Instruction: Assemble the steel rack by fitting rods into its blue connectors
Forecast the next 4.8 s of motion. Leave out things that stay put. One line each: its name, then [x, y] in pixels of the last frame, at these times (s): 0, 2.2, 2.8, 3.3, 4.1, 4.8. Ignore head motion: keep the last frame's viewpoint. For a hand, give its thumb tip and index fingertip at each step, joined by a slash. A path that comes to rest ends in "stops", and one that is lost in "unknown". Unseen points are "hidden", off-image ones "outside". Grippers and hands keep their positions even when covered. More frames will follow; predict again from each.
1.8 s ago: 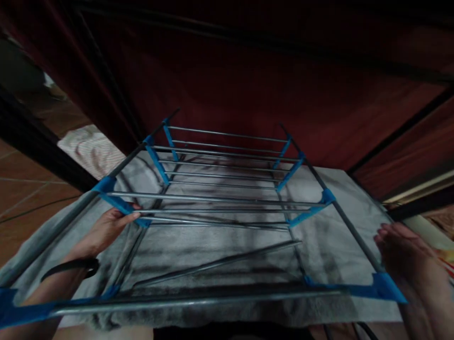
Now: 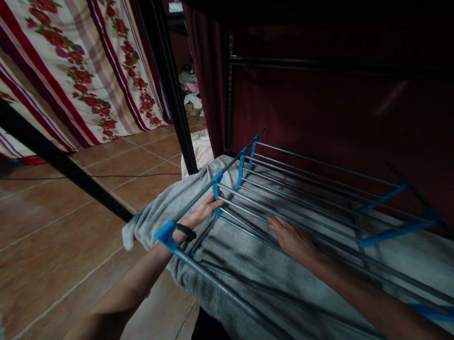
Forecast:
steel rack with blue connectors: [294, 215] [291, 216] [286, 211] [289, 210] [286, 212] [289, 210]
left hand: [223, 201]/[223, 200] [276, 198]/[282, 191] outside outside outside outside
right hand: [273, 227]/[266, 221] outside outside outside outside outside

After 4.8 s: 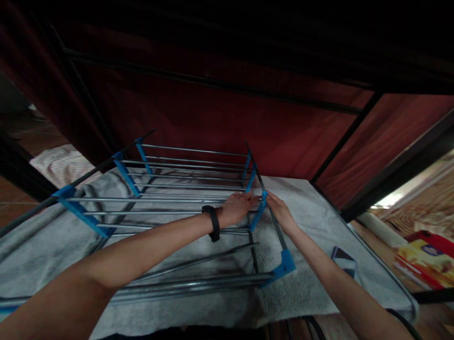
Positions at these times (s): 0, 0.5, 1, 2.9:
steel rack with blue connectors: [184, 200] [196, 206] [206, 209] [202, 213]
left hand: [252, 207]/[258, 199] [106, 193]/[121, 176] [19, 261]/[35, 255] [69, 260]/[82, 253]
right hand: [267, 195]/[262, 191] [262, 227]/[262, 224] [252, 242]/[251, 240] [253, 253]/[252, 245]

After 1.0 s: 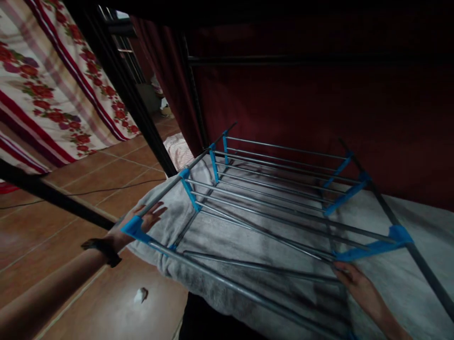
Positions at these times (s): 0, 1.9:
left hand: [162, 213]/[167, 211] [179, 218]/[185, 215]
right hand: [338, 273]/[334, 268] [335, 286]/[333, 274]

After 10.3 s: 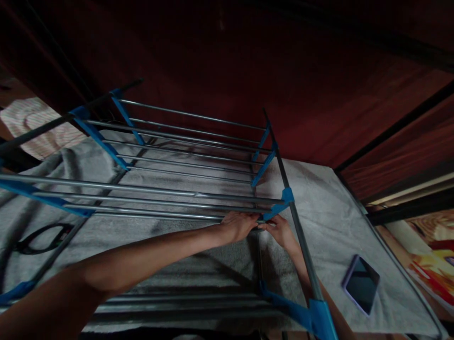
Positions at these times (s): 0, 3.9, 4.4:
steel rack with blue connectors: [174, 194] [178, 199] [164, 199]
steel rod: [170, 216] [169, 225] [157, 226]
left hand: [259, 225]/[262, 221] [182, 235]/[192, 226] [171, 232]/[186, 220]
right hand: [260, 224]/[261, 220] [269, 237]/[269, 233] [369, 262]/[374, 258]

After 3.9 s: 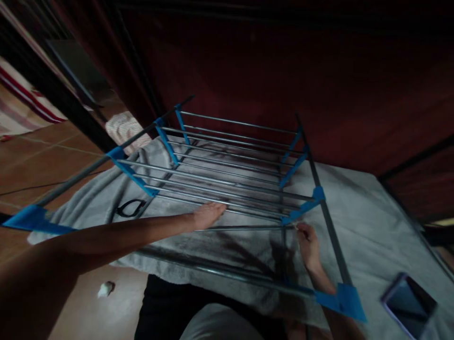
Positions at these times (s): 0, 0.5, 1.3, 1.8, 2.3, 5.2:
steel rack with blue connectors: [220, 189] [211, 187] [211, 187] [211, 187] [211, 188] [230, 187]
steel rod: [213, 229] [213, 229] [211, 216] [155, 246] [150, 291] hidden
left hand: [220, 219]/[227, 214] [211, 216]/[222, 209] [227, 226]/[230, 226] [189, 261]/[202, 249] [179, 316]/[199, 276] outside/[38, 205]
right hand: [298, 234]/[297, 230] [405, 251]/[411, 249] outside/[387, 338] [416, 313]/[394, 287] [366, 286]/[327, 270] unknown

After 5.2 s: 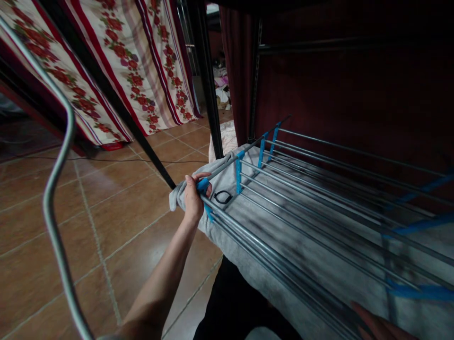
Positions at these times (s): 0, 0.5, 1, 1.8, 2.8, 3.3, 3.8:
steel rod: hidden [284, 269] [275, 262] [277, 263] stops
left hand: [187, 175]/[209, 176] [184, 176]/[212, 177] [190, 171]/[213, 183] [194, 170]/[210, 184] [200, 170]/[204, 179] [199, 170]/[202, 182] unknown

